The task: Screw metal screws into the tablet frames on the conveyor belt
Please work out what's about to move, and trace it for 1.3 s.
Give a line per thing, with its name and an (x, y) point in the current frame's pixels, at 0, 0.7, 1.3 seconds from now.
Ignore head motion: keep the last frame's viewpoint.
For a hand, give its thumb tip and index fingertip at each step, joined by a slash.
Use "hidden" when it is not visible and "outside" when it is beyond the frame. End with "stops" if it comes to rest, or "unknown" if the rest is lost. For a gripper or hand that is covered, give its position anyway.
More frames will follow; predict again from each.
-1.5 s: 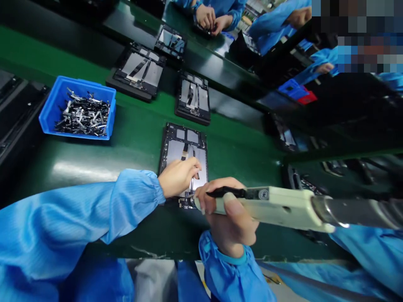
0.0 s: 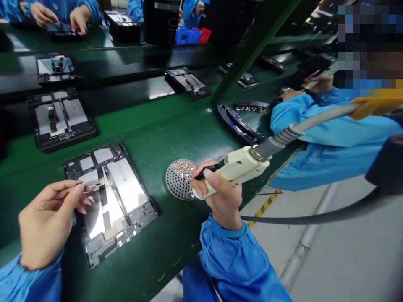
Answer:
cream electric screwdriver: (236, 169) (208, 168) (37, 126)
left hand: (86, 185)/(79, 184) (64, 164)/(64, 168) (76, 167)/(79, 167)
right hand: (203, 170)/(198, 173) (182, 165)/(172, 167) outside/(32, 150)

